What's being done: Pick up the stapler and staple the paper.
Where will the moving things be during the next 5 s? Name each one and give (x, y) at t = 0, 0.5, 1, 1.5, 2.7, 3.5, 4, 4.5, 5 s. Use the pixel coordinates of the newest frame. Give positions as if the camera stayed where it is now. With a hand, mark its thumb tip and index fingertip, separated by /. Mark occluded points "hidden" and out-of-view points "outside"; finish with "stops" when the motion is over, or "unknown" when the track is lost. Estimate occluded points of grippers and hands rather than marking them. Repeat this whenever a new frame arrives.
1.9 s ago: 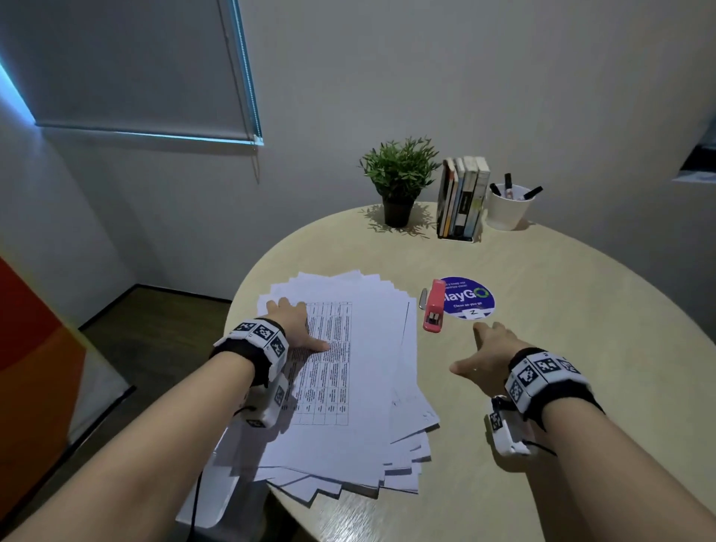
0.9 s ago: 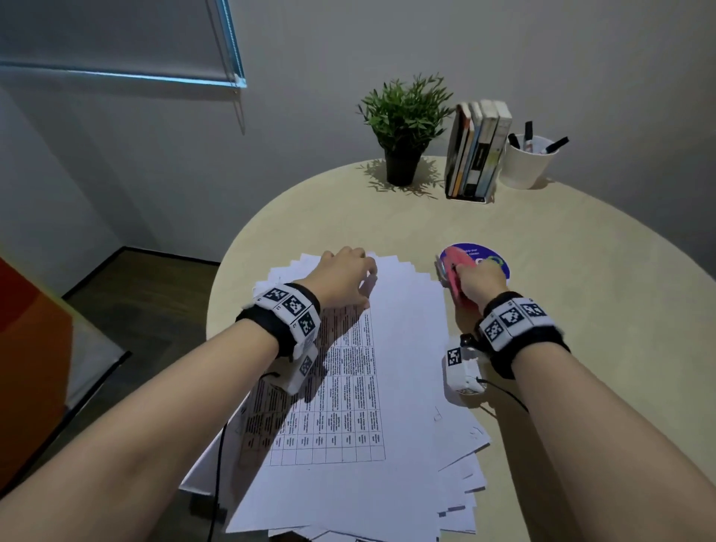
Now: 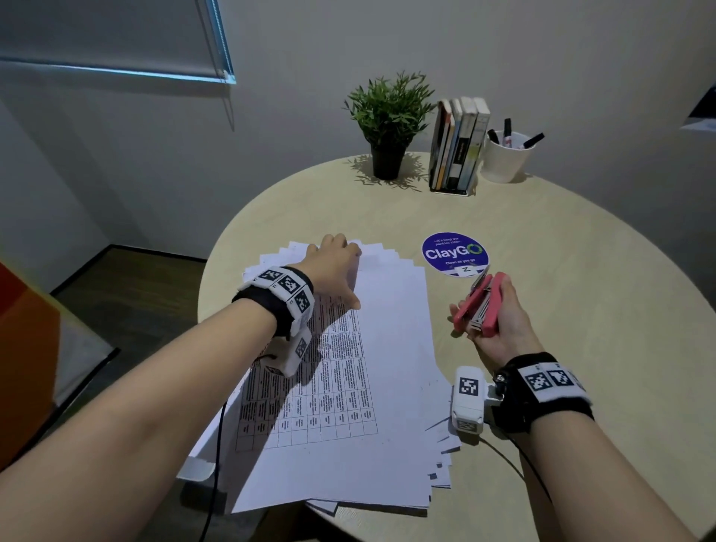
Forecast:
pink stapler: (481, 303) (482, 303) (447, 296) (400, 348) (385, 338) (393, 307) (450, 285) (462, 305) (584, 318)
set of printed sheets: (336, 380) (331, 405) (323, 431) (315, 442) (302, 446) (303, 437) (330, 443) (398, 395) (525, 373)
left hand: (360, 306)/(356, 252) (361, 268)/(358, 272) (364, 313)/(362, 285) (358, 362)/(347, 322) (355, 370)/(348, 314) (347, 361)/(333, 319) (335, 342)/(338, 313) (379, 268)/(377, 264) (333, 307)/(313, 275)
right hand: (501, 272)/(472, 286) (500, 274)/(473, 286) (440, 277)/(434, 286) (382, 307)/(396, 310) (378, 302)/(384, 302) (385, 281)/(396, 296) (439, 258)/(432, 280) (444, 276)/(449, 300) (574, 291)/(596, 304)

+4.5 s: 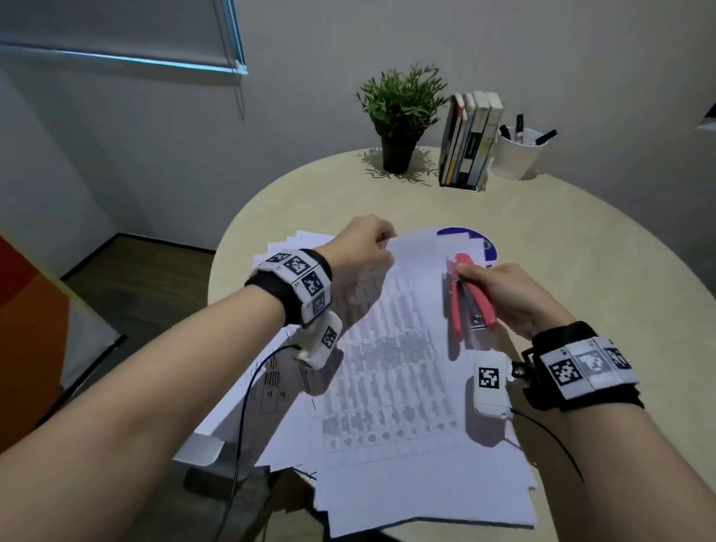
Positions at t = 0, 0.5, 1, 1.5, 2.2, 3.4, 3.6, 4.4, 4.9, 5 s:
pink stapler: (470, 296) (591, 313) (526, 310) (524, 309) (428, 322) (419, 323) (414, 316) (451, 304) (534, 298) (559, 307)
set of printed sheets: (414, 369) (535, 357) (520, 344) (520, 344) (520, 344) (520, 344) (520, 344) (520, 344) hidden hidden
set of printed sheets: (291, 391) (291, 391) (291, 391) (369, 376) (370, 419) (368, 423) (368, 422) (371, 406) (502, 367) (523, 367)
left hand: (388, 258)/(386, 253) (340, 296)/(321, 264) (335, 292)/(310, 254) (355, 275)/(356, 252) (380, 368)/(371, 312) (376, 375)/(380, 300) (376, 375)/(380, 300) (352, 286)/(342, 285) (325, 276)/(313, 240) (328, 280)/(316, 245)
right hand: (453, 267)/(456, 290) (582, 285)/(604, 299) (521, 283)/(528, 305) (517, 285)/(527, 306) (412, 292)/(431, 301) (407, 284)/(418, 287) (401, 280)/(411, 282) (431, 273)/(427, 293) (514, 269)/(538, 291) (544, 277)/(570, 300)

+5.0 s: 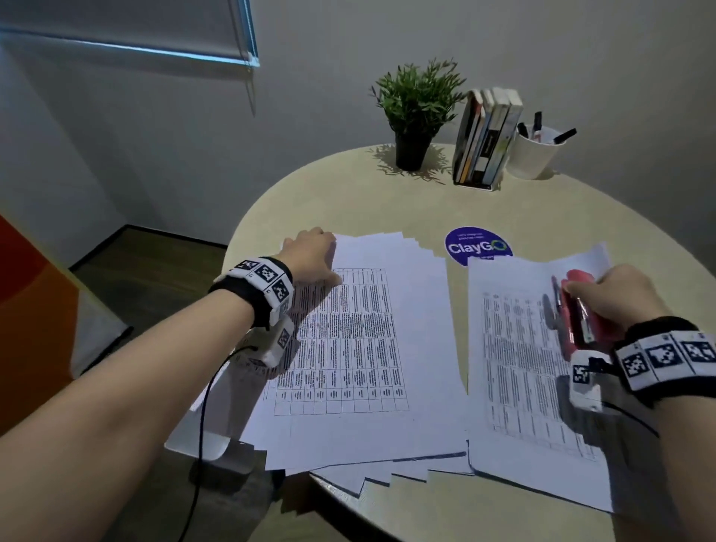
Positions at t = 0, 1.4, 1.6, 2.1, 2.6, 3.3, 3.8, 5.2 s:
pink stapler: (581, 314) (396, 325) (387, 323) (391, 320) (391, 310) (417, 275) (459, 310) (530, 291)
set of printed sheets: (543, 374) (566, 354) (566, 354) (566, 354) (566, 354) (566, 354) (566, 354) hidden
set of printed sheets: (352, 346) (371, 426) (370, 426) (370, 425) (372, 423) (372, 417) (386, 390) (536, 357)
left hand: (342, 280)/(331, 244) (364, 356)/(353, 289) (364, 357)/(354, 288) (365, 357)/(355, 287) (367, 359)/(353, 293) (371, 311)/(363, 271) (353, 263)/(356, 262) (354, 259)/(355, 247)
right hand: (566, 283)/(593, 307) (384, 285)/(395, 285) (383, 287)/(386, 286) (377, 280)/(386, 282) (381, 269)/(389, 271) (412, 245)/(418, 269) (442, 276)/(437, 299) (519, 253)/(535, 283)

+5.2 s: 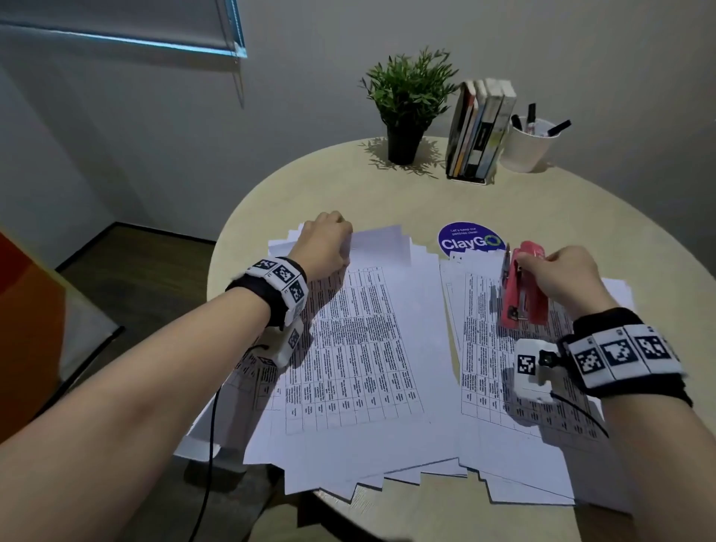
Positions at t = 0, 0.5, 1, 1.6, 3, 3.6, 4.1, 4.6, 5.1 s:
pink stapler: (524, 287) (453, 289) (399, 327) (390, 321) (444, 256) (583, 318) (497, 286) (392, 327) (377, 314)
set of printed sheets: (356, 352) (365, 418) (361, 426) (356, 426) (367, 316) (520, 350) (522, 340) stops
set of printed sheets: hidden hidden hidden hidden (259, 401) (259, 401) (343, 392) (351, 420) (345, 424)
left hand: (345, 257)/(345, 244) (362, 299)/(364, 274) (359, 354)/(342, 313) (359, 355)/(352, 296) (314, 179)/(314, 179) (342, 275)/(337, 241) (353, 278)/(353, 275) (348, 355)/(333, 328) (347, 359)/(329, 328)
right hand: (512, 249)/(529, 279) (438, 253)/(459, 283) (380, 287)/(395, 286) (378, 281)/(391, 287) (440, 217)/(441, 238) (573, 281)/(595, 312) (486, 247)/(497, 275) (374, 290)/(390, 289) (361, 280)/(371, 281)

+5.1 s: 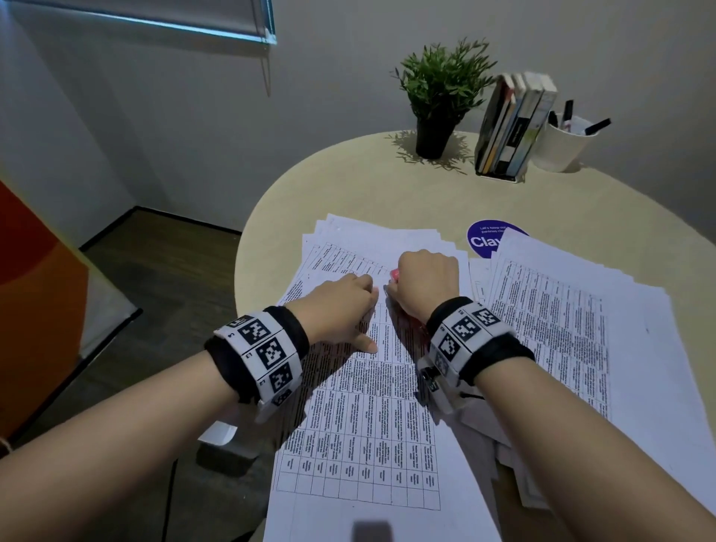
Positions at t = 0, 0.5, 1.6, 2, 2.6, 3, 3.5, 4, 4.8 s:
pink stapler: (407, 308) (409, 295) (498, 243) (610, 314) (563, 293) (436, 307) (397, 317) (387, 318) (461, 262)
set of printed sheets: (375, 417) (375, 419) (444, 304) (548, 340) (566, 335) stops
set of printed sheets: hidden hidden (309, 367) (309, 367) (366, 380) (386, 402) (377, 409) (377, 404) (396, 413)
left hand: (375, 352)/(357, 320) (375, 352)/(358, 322) (345, 180)/(342, 164) (375, 264)/(372, 229) (375, 265)/(370, 259) (369, 304)/(364, 269) (366, 342)/(347, 304) (361, 348)/(350, 299) (363, 304)/(364, 287)
right hand: (392, 273)/(402, 274) (407, 256)/(418, 266) (498, 200)/(494, 227) (597, 272)/(618, 300) (559, 253)/(577, 285) (420, 267)/(443, 288) (382, 278)/(395, 274) (381, 270)/(386, 269) (452, 223)/(458, 254)

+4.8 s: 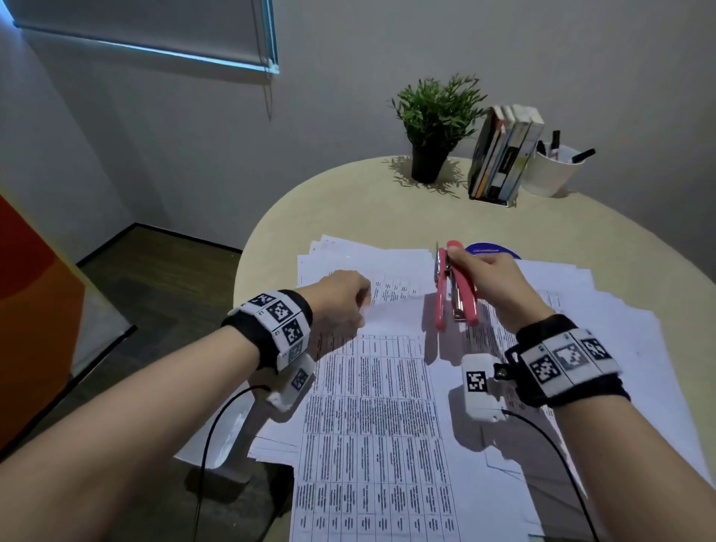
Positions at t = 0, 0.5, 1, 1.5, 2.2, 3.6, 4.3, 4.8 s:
pink stapler: (455, 285) (472, 307) (454, 318) (507, 284) (595, 339) (385, 348) (390, 329) (386, 328)
set of printed sheets: (392, 436) (397, 451) (374, 349) (452, 319) (537, 354) (548, 348) stops
set of printed sheets: hidden hidden hidden (383, 370) (383, 370) (369, 467) (363, 451) (360, 462)
left hand: (359, 325)/(361, 308) (360, 341)/(361, 329) (332, 242)/(331, 237) (355, 235)/(349, 218) (362, 296)/(360, 240) (352, 369)/(333, 327) (354, 374)/(343, 315) (354, 377)/(344, 321)
right hand: (446, 248)/(452, 278) (460, 266)/(468, 295) (438, 276)/(435, 310) (513, 244)/(511, 271) (593, 302)/(604, 330) (371, 305)/(383, 307) (364, 298)/(390, 304) (364, 297)/(388, 313)

